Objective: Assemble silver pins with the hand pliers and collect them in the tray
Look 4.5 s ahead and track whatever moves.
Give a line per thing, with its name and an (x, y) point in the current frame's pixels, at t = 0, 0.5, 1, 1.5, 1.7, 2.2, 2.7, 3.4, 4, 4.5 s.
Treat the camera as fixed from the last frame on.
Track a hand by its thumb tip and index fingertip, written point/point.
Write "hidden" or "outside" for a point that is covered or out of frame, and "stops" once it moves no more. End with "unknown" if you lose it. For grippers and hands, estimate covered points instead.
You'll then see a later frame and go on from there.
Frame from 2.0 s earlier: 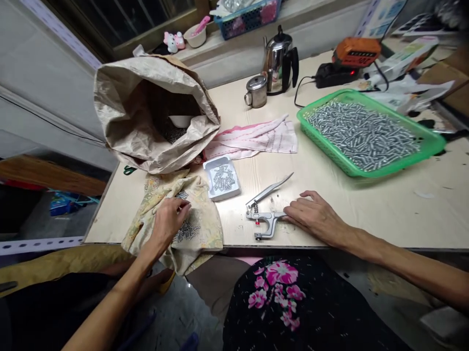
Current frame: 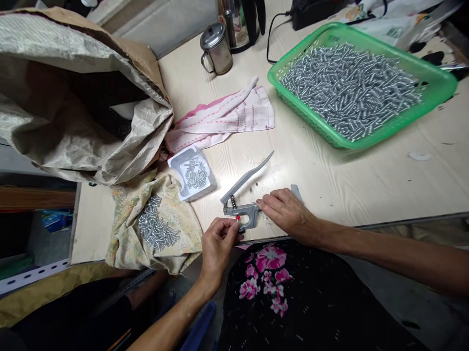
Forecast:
silver hand pliers: (249, 207) (248, 207) (248, 206) (250, 207) (250, 207) (221, 158) (186, 155) (178, 161) (248, 209) (247, 211)
left hand: (243, 221)/(239, 225) (245, 220)/(238, 225) (244, 222)/(239, 225) (239, 221)/(238, 227) (249, 219)/(238, 199) (218, 173)/(215, 144) (191, 160)/(188, 146) unknown
right hand: (266, 209)/(256, 207) (264, 207)/(258, 208) (261, 208)/(249, 172) (265, 206)/(259, 190) (264, 209)/(257, 192) (232, 152)/(219, 137) (195, 146)/(190, 143) (194, 162)/(211, 159) (264, 210)/(275, 211) (264, 209)/(275, 212)

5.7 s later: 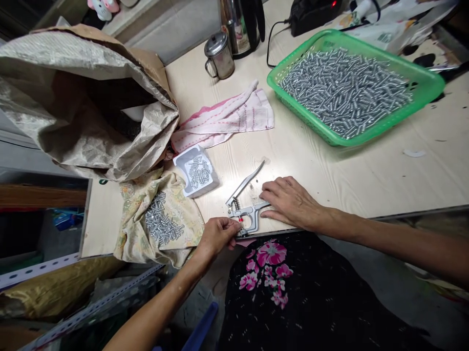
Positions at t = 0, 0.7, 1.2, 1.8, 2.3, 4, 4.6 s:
silver hand pliers: (251, 207) (250, 208) (250, 208) (253, 208) (255, 209) (185, 159) (252, 203)
left hand: (244, 224)/(241, 231) (246, 224)/(240, 230) (245, 223)/(241, 231) (245, 224)/(241, 230) (246, 224)/(241, 226) (157, 181)/(160, 185) (159, 196)/(163, 199)
right hand: (261, 212)/(262, 198) (252, 184)/(243, 179) (249, 184)/(247, 178) (269, 210)/(259, 176) (273, 208)/(270, 191) (198, 151)/(207, 154) (273, 202)/(279, 206)

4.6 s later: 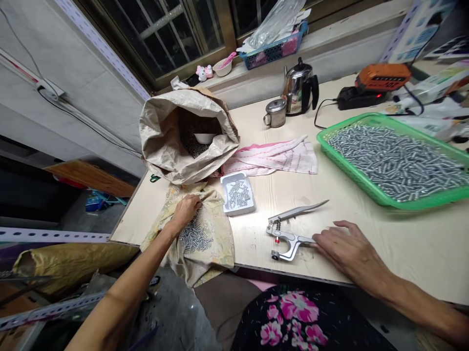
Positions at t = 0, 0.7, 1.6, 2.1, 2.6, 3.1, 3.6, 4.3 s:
small silver pin: hidden hidden (268, 240) (273, 245) (276, 249) (276, 252) (277, 255) (277, 257)
left hand: (200, 203)/(200, 206) (194, 204)/(196, 206) (275, 242)/(265, 242) (277, 246)/(272, 248) (279, 251)/(273, 254) (282, 250)/(272, 255) (285, 256)/(276, 262) (280, 256)/(275, 262)
right hand: (315, 240)/(320, 247) (308, 241)/(314, 247) (317, 242)/(307, 246) (314, 241)/(309, 246) (304, 242)/(291, 237) (293, 250)/(279, 246) (295, 206)/(295, 211) (292, 217)/(294, 212)

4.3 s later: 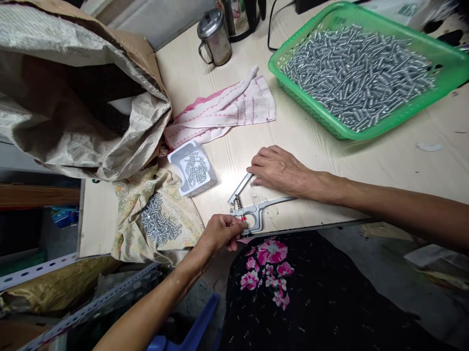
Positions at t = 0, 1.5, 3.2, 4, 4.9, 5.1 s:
silver hand pliers: (253, 207) (229, 158) (253, 202) stops
small silver pin: hidden hidden hidden (160, 200) (221, 209) (238, 211)
left hand: (248, 224)/(242, 232) (225, 169)/(221, 143) (159, 199)/(162, 198) (161, 203)/(162, 204) (227, 213)/(231, 215) (240, 212)/(236, 217)
right hand: (253, 181)/(255, 175) (240, 153)/(232, 141) (273, 202)/(279, 204) (272, 200)/(279, 202) (279, 196)/(274, 200) (279, 196)/(275, 203)

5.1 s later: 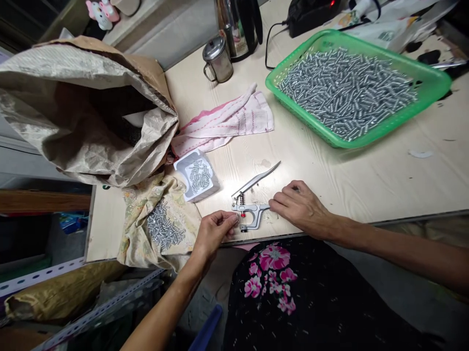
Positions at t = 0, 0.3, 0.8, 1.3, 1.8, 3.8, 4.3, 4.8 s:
silver hand pliers: (256, 205) (255, 206) (256, 205) (256, 207) (256, 209) (193, 161) (191, 162) (187, 163)
small silver pin: (239, 215) (244, 220) (245, 222) (246, 224) (246, 226) hidden hidden hidden
left hand: (241, 216)/(238, 221) (247, 217)/(242, 224) (248, 219)/(243, 226) (252, 221)/(244, 230) (252, 223)/(245, 231) (206, 167)/(197, 147) (203, 161)/(190, 133) (164, 185)/(165, 193)
right hand: (278, 202)/(275, 208) (278, 201)/(277, 209) (278, 199)/(278, 209) (277, 199)/(277, 209) (271, 216)/(256, 179) (206, 165)/(195, 148) (197, 159)/(197, 153) (201, 160)/(211, 162)

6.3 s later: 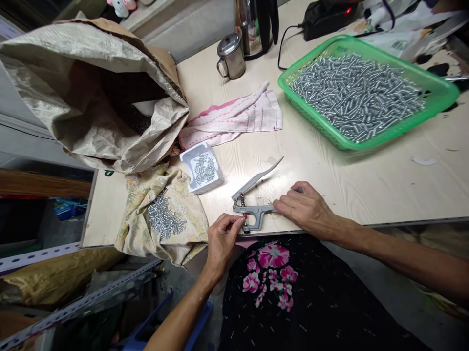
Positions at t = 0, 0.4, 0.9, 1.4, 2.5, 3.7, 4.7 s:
silver hand pliers: (256, 208) (256, 208) (256, 208) (255, 208) (255, 207) (261, 209) (204, 151)
left hand: (242, 219)/(245, 223) (245, 222)/(247, 226) (241, 222)/(243, 230) (241, 224)/(241, 231) (243, 223)/(243, 231) (261, 226)/(247, 202) (207, 160)/(203, 148)
right hand: (282, 204)/(278, 210) (281, 203)/(278, 209) (279, 203)/(279, 209) (282, 203)/(279, 209) (258, 198)/(251, 175) (278, 211)/(274, 194) (211, 149)/(210, 143)

